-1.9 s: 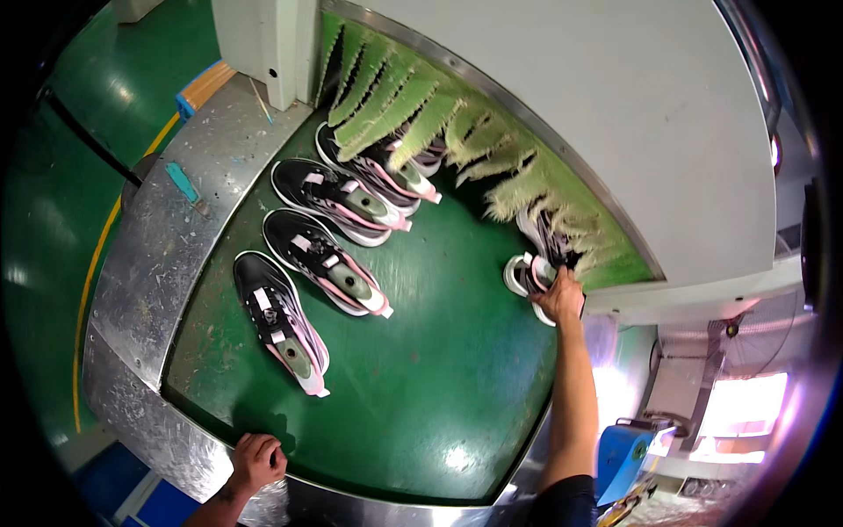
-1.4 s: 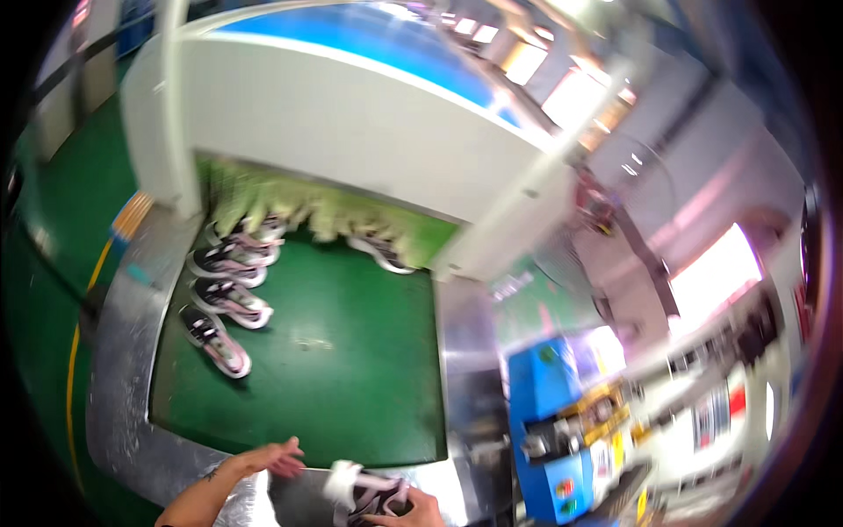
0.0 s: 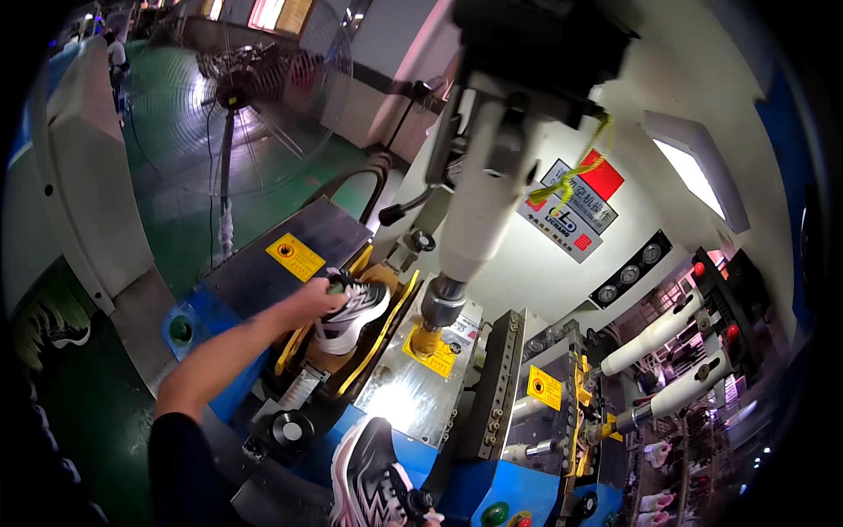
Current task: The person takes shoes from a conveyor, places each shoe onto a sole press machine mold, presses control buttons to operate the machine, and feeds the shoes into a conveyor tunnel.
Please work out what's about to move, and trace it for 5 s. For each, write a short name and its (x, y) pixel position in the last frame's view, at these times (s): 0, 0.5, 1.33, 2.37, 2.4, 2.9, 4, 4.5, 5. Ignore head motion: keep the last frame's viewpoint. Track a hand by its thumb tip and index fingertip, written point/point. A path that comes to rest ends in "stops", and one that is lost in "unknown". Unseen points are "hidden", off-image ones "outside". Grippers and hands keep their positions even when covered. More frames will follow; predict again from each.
black and pink sneaker: (377, 482) (351, 326) (407, 371) stops
black and pink sneaker: (350, 314) (164, 427) (253, 502) hidden hidden hidden hidden hidden hidden
black and pink sneaker: hidden hidden hidden hidden hidden hidden outside outside (572, 462)
black and pink sneaker: hidden hidden hidden hidden hidden hidden (609, 465) (567, 448) outside
left hand: (349, 301)/(342, 301) (154, 471)/(146, 456) (266, 522)/(237, 498) unknown
right hand: outside/(403, 506) (342, 312)/(362, 316) (361, 508)/(386, 477) outside unknown

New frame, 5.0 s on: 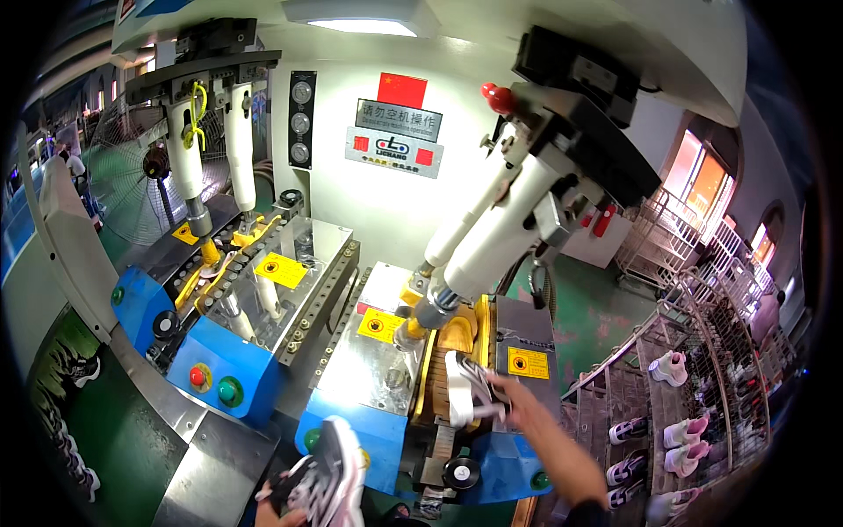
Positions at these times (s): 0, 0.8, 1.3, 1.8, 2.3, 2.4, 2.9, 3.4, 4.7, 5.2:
black and pink sneaker: (474, 391) (459, 357) (431, 371) hidden hidden hidden hidden hidden hidden hidden
black and pink sneaker: (323, 481) (284, 490) (239, 492) outside outside outside hidden hidden hidden hidden
black and pink sneaker: (84, 370) (84, 370) (84, 370) (84, 370) (84, 370) (84, 370) hidden hidden (86, 363) (157, 496)
left hand: (302, 513)/(294, 494) (263, 504)/(263, 501) (235, 509)/(231, 502) outside unknown
right hand: (488, 377)/(479, 378) (457, 357)/(481, 348) (263, 428)/(270, 406) outside outside outside unknown

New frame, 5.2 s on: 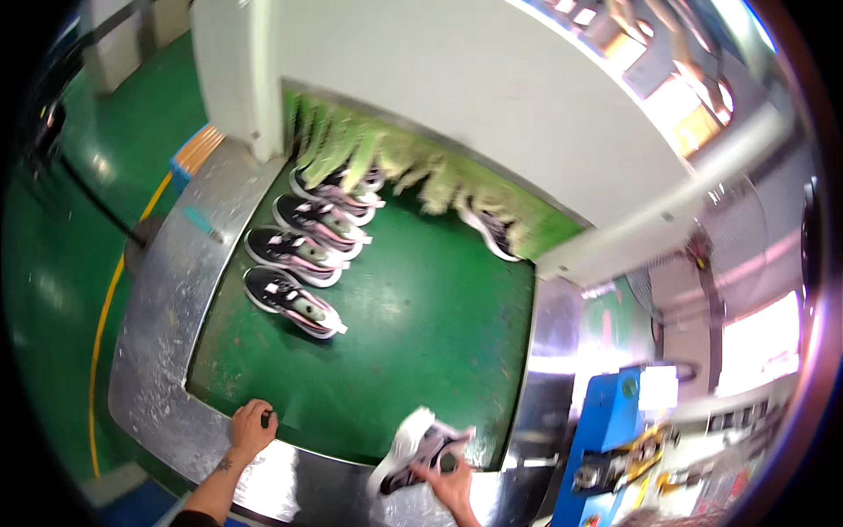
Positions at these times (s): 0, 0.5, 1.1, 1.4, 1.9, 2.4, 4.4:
black and pink sneaker: (650, 454) (650, 454) (650, 454) (649, 432) (613, 380) (583, 399) (244, 457)
black and pink sneaker: (419, 455) outside (585, 524) (597, 502) (623, 435) (622, 419) hidden
black and pink sneaker: (294, 302) (294, 302) (294, 302) hidden hidden hidden (260, 305)
left hand: (272, 419)/(270, 413) outside (633, 461)/(642, 432) (647, 430)/(647, 419) (592, 373)/(574, 369) (555, 427)/(551, 398) (252, 485)/(241, 476)
right hand: (413, 467)/(443, 455) outside outside (601, 526)/(608, 521) (647, 432)/(645, 433) (638, 411)/(641, 422) (271, 329)/(286, 303)

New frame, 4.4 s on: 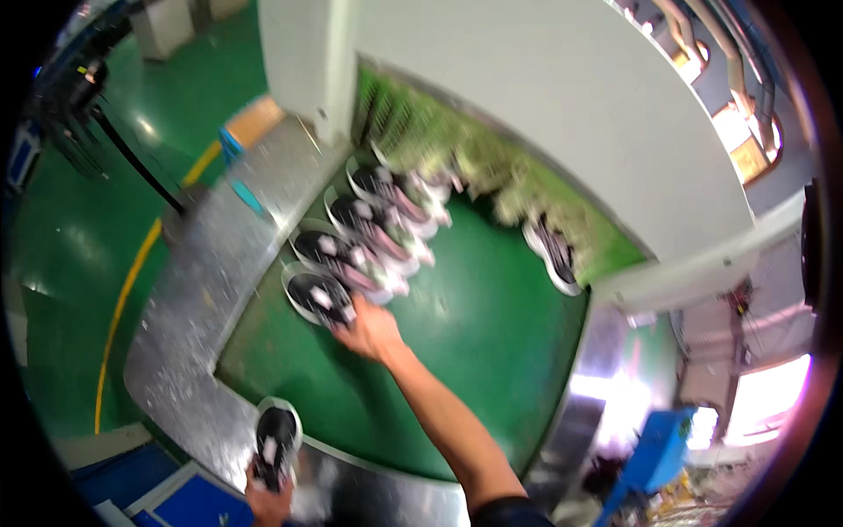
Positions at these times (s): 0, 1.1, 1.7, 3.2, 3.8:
black and pink sneaker: (275, 451) hidden hidden hidden outside

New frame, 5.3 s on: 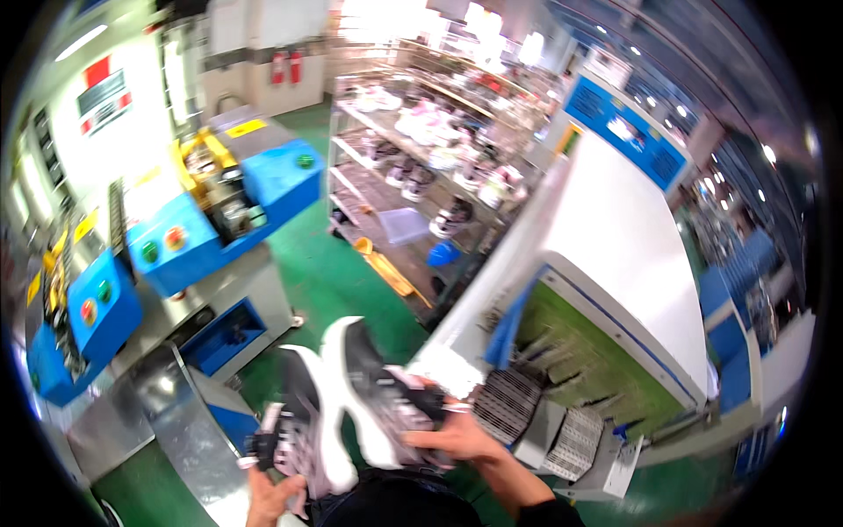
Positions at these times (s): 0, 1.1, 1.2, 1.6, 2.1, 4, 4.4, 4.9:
black and pink sneaker: (68, 276) (68, 276) (68, 276) hidden hidden (38, 318) (107, 444) (133, 417)
black and pink sneaker: hidden hidden hidden hidden (166, 520) (85, 297) (76, 272) (74, 269)
left hand: (304, 480)/(281, 443) (284, 506)/(269, 498) outside outside outside (40, 344)/(39, 344) (112, 466)/(120, 471) (157, 440)/(149, 443)
right hand: (407, 439)/(419, 378) (273, 510)/(264, 506) outside unknown

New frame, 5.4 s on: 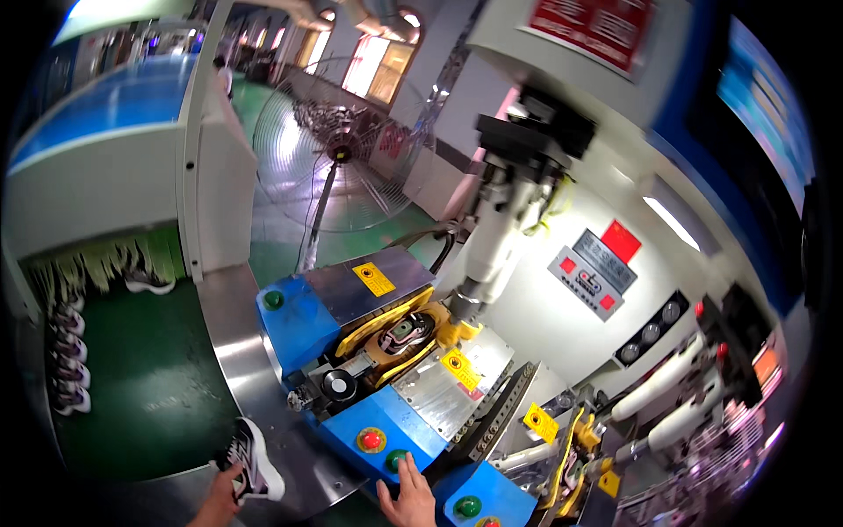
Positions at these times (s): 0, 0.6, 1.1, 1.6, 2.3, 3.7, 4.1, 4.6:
black and pink sneaker: hidden hidden hidden hidden (586, 501) outside (413, 525) (399, 523)
black and pink sneaker: (70, 399) (70, 399) (72, 405) (144, 490) outside (564, 465) (553, 459) (566, 459)
right hand: (384, 492)/(402, 468) outside (67, 411)/(65, 386) (119, 481)/(138, 486) outside (571, 461)/(570, 462) (554, 453)/(572, 450) (545, 464)/(565, 454)

